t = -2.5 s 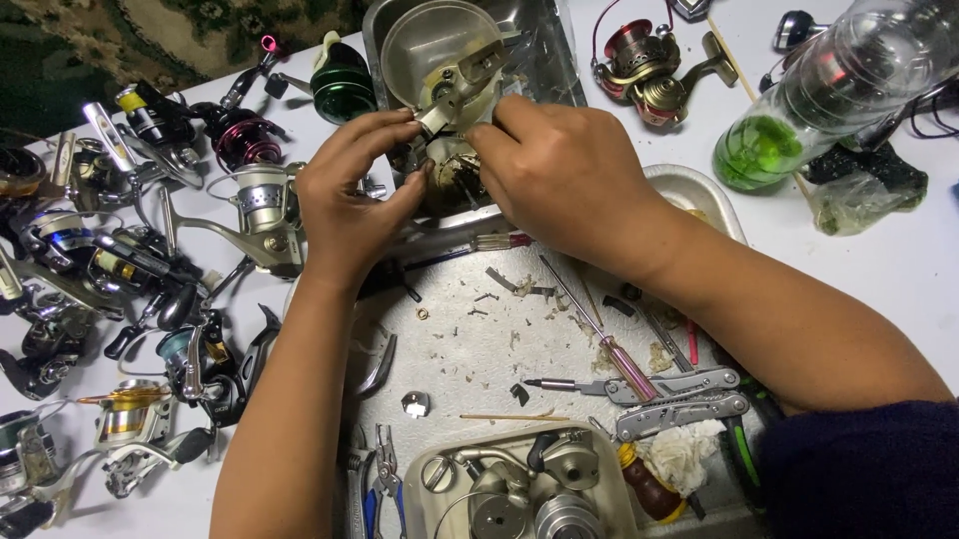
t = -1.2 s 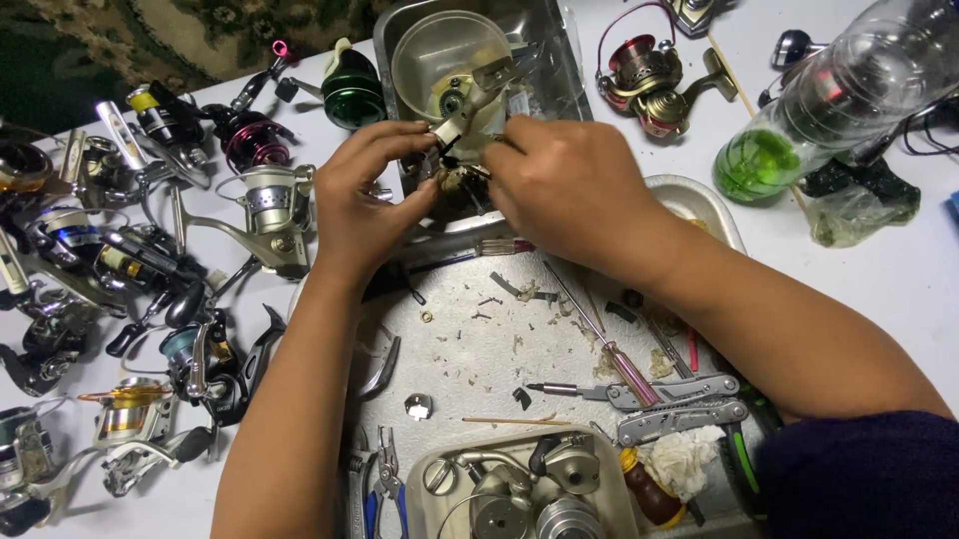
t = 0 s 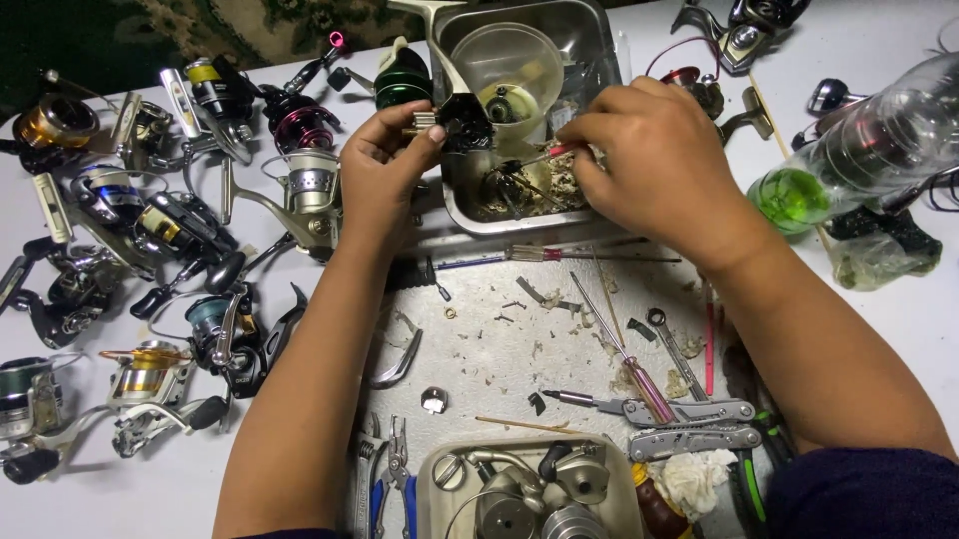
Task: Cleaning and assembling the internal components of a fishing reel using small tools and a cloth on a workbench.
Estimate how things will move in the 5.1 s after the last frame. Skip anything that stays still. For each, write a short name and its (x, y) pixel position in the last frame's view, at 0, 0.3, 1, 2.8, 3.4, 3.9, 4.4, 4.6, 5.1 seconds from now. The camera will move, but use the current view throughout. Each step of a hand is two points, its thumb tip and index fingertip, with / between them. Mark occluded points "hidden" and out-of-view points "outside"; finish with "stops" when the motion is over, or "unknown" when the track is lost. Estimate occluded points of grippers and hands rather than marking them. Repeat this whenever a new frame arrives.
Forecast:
silver and black fishing reel body: (462, 120) (463, 121) (516, 155) (491, 157) (500, 139) (499, 134) (506, 137) stops
small red-handled brush: (548, 153) (552, 153) (574, 141) (588, 177) stops
crumpled white cleaning tissue: (695, 479) (695, 479) (695, 479) (685, 493) (554, 182) (515, 154) (518, 166) (519, 167) (525, 169)
left hand: (440, 131)/(429, 107) (444, 133)/(432, 108) (489, 195)/(495, 161) (475, 153)/(444, 146) (484, 161)/(466, 138) (486, 155)/(470, 132) (495, 159)/(476, 131) stops
right hand: (578, 150)/(563, 134) (582, 150)/(569, 139) (591, 153)/(578, 126) (695, 485)/(673, 467) (574, 175)/(569, 161) (521, 167)/(516, 156) (524, 161)/(526, 160) (533, 167)/(524, 154) (548, 173)/(526, 160)

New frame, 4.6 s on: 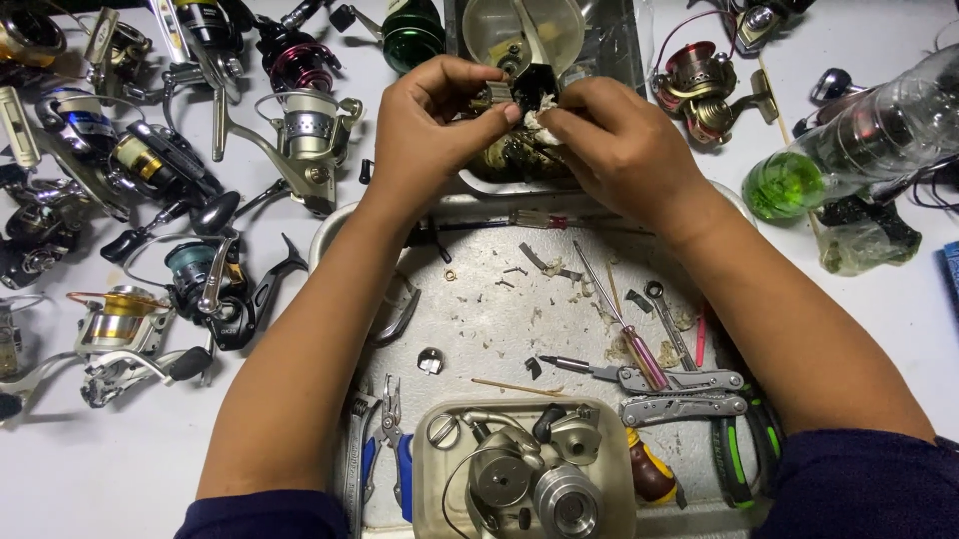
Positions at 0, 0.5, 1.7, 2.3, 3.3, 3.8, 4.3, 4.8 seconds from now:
silver and black fishing reel body: (532, 87) (533, 93) (528, 65) (549, 67) (552, 62) (563, 85) (554, 89) (552, 102)
crumpled white cleaning tissue: (541, 123) (545, 127) (567, 90) (560, 101) (642, 15) (581, 84) (573, 97) (571, 106)
left hand: (520, 110)/(502, 81) (521, 113)/(504, 82) (497, 71)/(484, 75) (517, 82)/(505, 81) (530, 98)/(505, 76) (552, 120)/(530, 84) (543, 118)/(522, 79) (540, 118)/(519, 88)
right hand: (554, 125)/(547, 110) (567, 134)/(547, 117) (560, 103)/(581, 101) (545, 123)/(549, 112) (646, 50)/(651, 42) (570, 113)/(568, 106) (576, 128)/(564, 122) (582, 128)/(574, 116)

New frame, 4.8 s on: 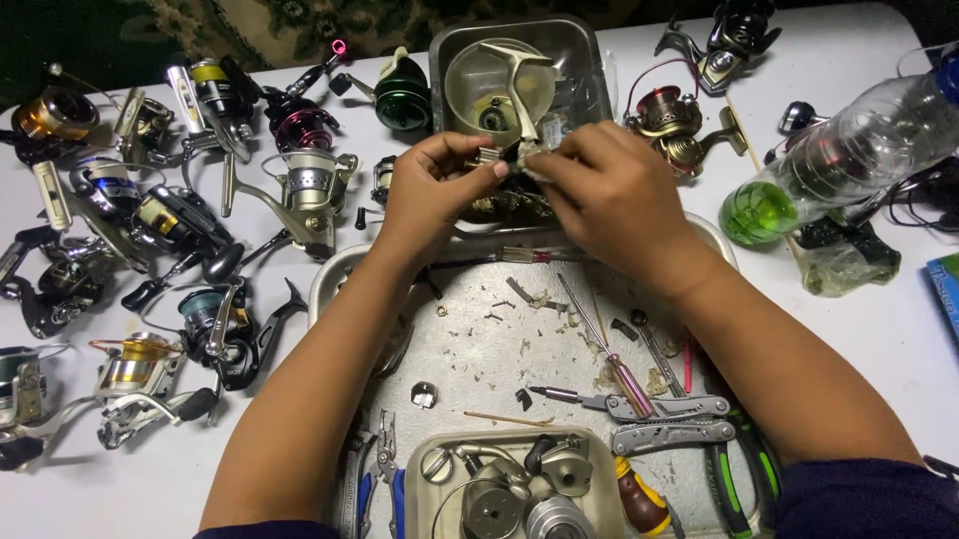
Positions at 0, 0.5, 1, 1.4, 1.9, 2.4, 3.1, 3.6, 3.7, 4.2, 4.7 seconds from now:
silver and black fishing reel body: (518, 153) (515, 147) (531, 148) (530, 149) (529, 145) (526, 148) (513, 144) (505, 141) (493, 133) (479, 124) (493, 143)
crumpled white cleaning tissue: (533, 156) (529, 170) (531, 172) (530, 164) (548, 166) (533, 173) (517, 159) (561, 206) (571, 243) (556, 371) (556, 371)
thin wooden skewer: (595, 307) (595, 307) (595, 307) (595, 307) (595, 307) (595, 307) (595, 307) (595, 307) (592, 301) (577, 273) (597, 251)
left hand: (507, 168)/(488, 141) (505, 168)/(486, 134) (515, 183)/(500, 138) (519, 182)/(506, 140) (506, 171)/(498, 137) (503, 167)/(496, 137) (490, 161)/(480, 130) (480, 157)/(470, 127) (467, 146)/(454, 116) (453, 135)/(444, 103) (471, 150)/(468, 120)
right hand: (547, 174)/(538, 164) (534, 180)/(529, 170) (533, 175)/(530, 162) (532, 164)/(531, 155) (538, 160)/(543, 145) (535, 179)/(534, 170) (530, 169)/(516, 162) (544, 197)/(552, 178) (545, 223)/(546, 216) (579, 292)/(619, 304) (609, 229)/(603, 252)

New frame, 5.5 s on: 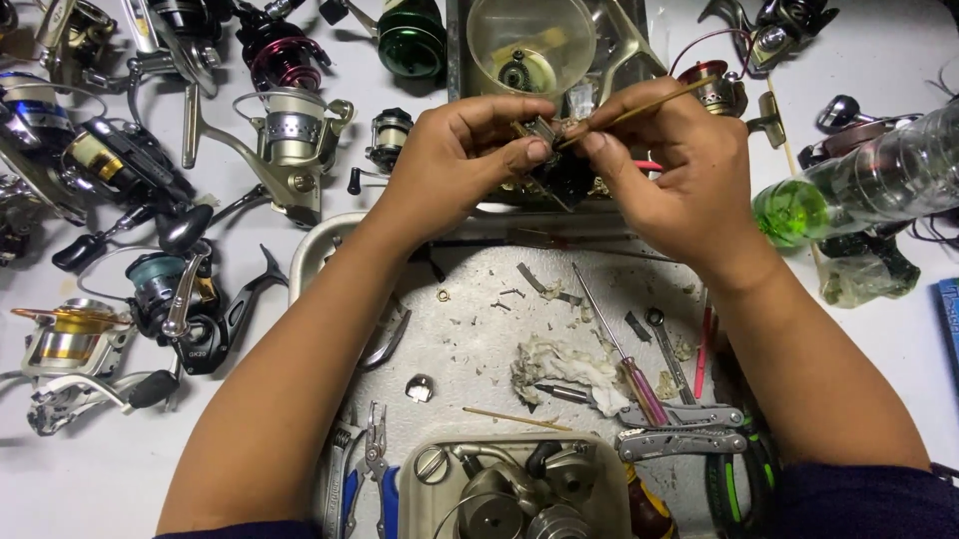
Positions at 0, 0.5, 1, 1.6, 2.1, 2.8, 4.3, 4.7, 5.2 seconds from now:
silver and black fishing reel body: (562, 168) (524, 127) (543, 145) (516, 124) (524, 129) (555, 186) (562, 209) (562, 207) (560, 193)
thin wooden skewer: (637, 111) (734, 69) (571, 134) (732, 170) (729, 62) (633, 106) (629, 126) (635, 121) (645, 114)
left hand: (547, 152)/(554, 111) (498, 108)/(499, 78) (523, 131)/(526, 92) (493, 98)/(494, 67) (499, 102)/(503, 70) (537, 148)/(554, 121) (554, 177)/(573, 144) (555, 179)/(574, 144) (549, 161)/(565, 135)
right hand: (587, 134)/(594, 122) (664, 130)/(671, 112) (565, 157)/(570, 125) (677, 207)/(683, 192) (702, 115)/(672, 141) (577, 128)/(580, 122) (578, 157)/(580, 149) (583, 153)/(588, 148) (591, 143)/(597, 140)

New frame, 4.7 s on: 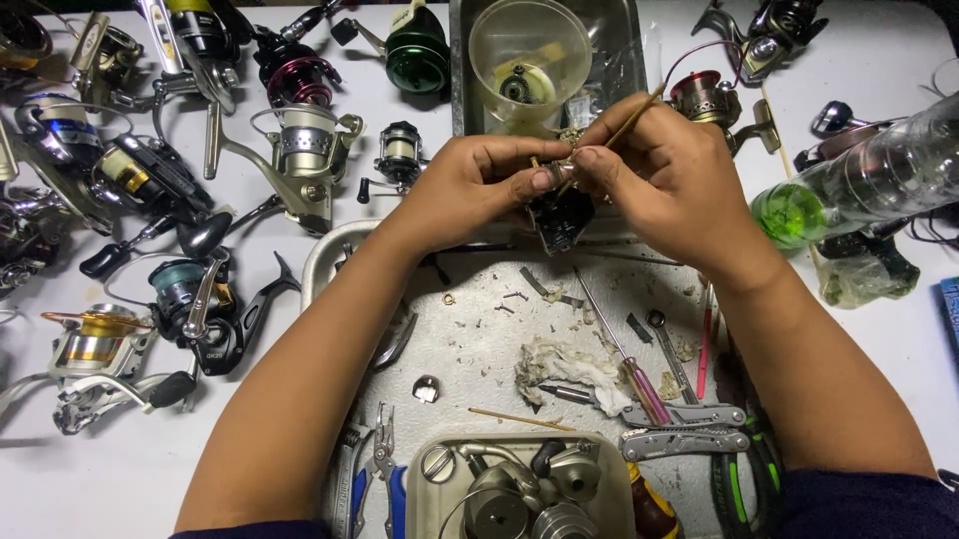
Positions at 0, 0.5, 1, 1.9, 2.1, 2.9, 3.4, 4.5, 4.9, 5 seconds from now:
silver and black fishing reel body: (559, 210) (557, 197) (554, 191) (553, 191) (553, 192) (552, 192) (552, 188) (551, 187) (515, 130) (495, 110)
thin wooden skewer: (623, 126) (634, 119) (630, 122) (626, 129) (626, 129) (622, 135) (626, 142) (620, 143) (678, 92) (672, 90)
left hand: (551, 183)/(570, 150) (545, 166)/(561, 142) (540, 156)/(556, 134) (537, 152)/(554, 131) (537, 152)/(553, 131) (533, 148)/(551, 127) (530, 145)/(550, 126) (531, 145)/(548, 126) (478, 97)/(489, 79) (454, 82)/(463, 62)
right hand: (578, 158)/(582, 153) (585, 148)/(590, 145) (579, 141)/(588, 136) (588, 133)/(597, 134) (584, 136)/(594, 136) (579, 142)/(587, 142) (578, 152)/(582, 152) (575, 154)/(578, 151) (621, 107)/(630, 102) (623, 104)/(629, 101)

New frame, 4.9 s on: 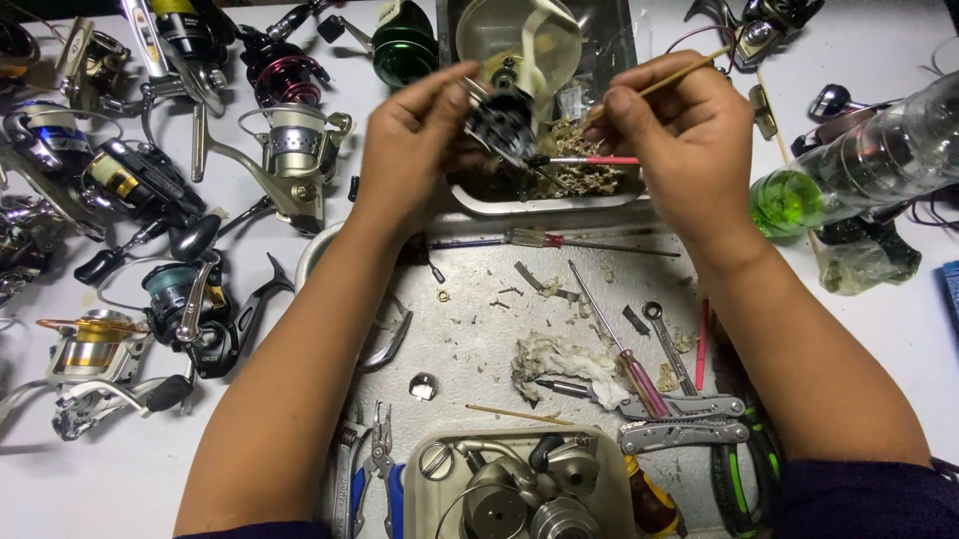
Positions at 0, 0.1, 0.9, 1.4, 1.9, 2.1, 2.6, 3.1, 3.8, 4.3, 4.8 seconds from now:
silver and black fishing reel body: (503, 123) (483, 103) (484, 105) (488, 108) (495, 113) (502, 117) (502, 96) (563, 180) (536, 256) (539, 263) (537, 274)
small red-handled brush: (595, 160) (595, 160) (574, 164) (583, 173) (594, 177) stops
thin wooden skewer: (667, 79) (661, 78) (625, 110) (616, 99) (641, 92) hidden hidden hidden hidden hidden hidden
left hand: (464, 90)/(476, 71) (439, 76)/(449, 55) (439, 78)/(447, 52) (445, 81)/(455, 55) (455, 87)/(464, 58) (463, 95)/(471, 60) (459, 83)/(439, 20) (527, 192)/(508, 97) (523, 295)/(517, 247) (521, 298)/(520, 253) (522, 303)/(522, 258)
right hand: (608, 96)/(619, 91) (611, 93)/(618, 90) (599, 147)/(596, 140) (597, 138)/(593, 136) (619, 115)/(616, 105) (615, 111)/(610, 101) (600, 254)/(576, 233) (585, 186)/(559, 154) (559, 238)/(520, 222) (573, 240)/(538, 218) (558, 252)/(531, 229)

